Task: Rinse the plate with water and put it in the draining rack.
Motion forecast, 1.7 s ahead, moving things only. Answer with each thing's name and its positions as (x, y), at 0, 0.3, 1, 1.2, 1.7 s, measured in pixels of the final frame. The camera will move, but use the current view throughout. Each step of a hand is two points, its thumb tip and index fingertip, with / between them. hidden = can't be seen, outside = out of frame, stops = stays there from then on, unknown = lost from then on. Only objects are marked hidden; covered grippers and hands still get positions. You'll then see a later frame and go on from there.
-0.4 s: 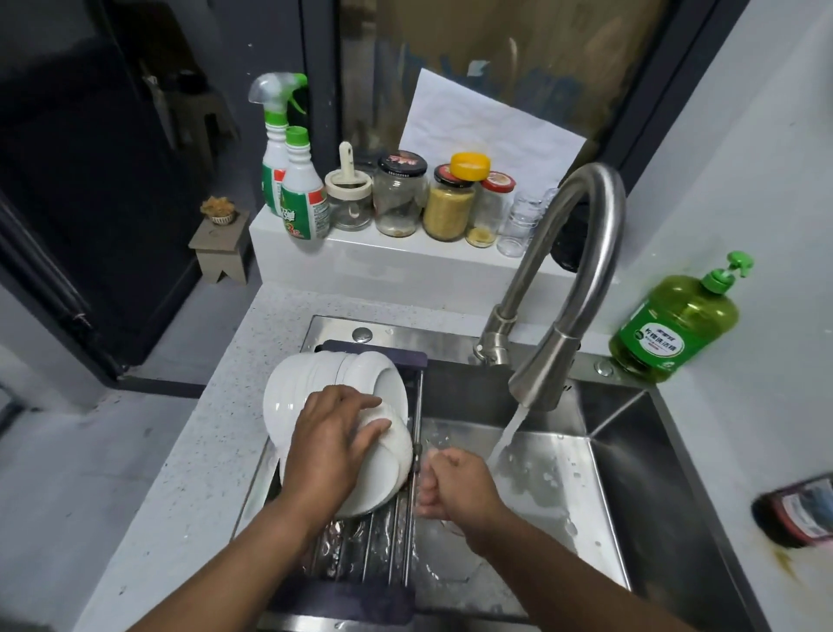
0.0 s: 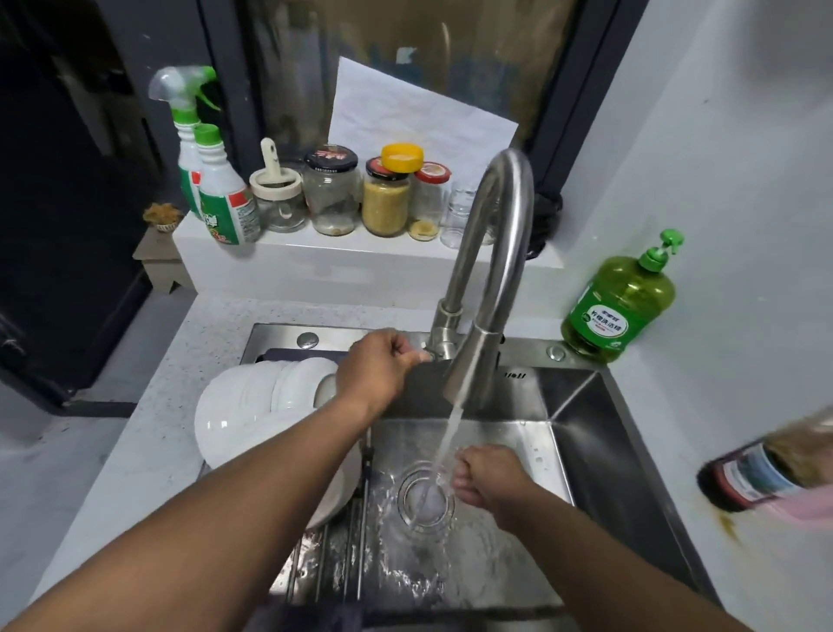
left hand: (429, 351)/(409, 361) (426, 340)/(420, 344) (425, 337)/(406, 343) (427, 339)/(404, 346) (425, 326)/(400, 333)
right hand: (461, 461)/(460, 463) (445, 441)/(435, 445) (474, 445)/(462, 464) (478, 436)/(464, 452) (496, 435)/(488, 440)

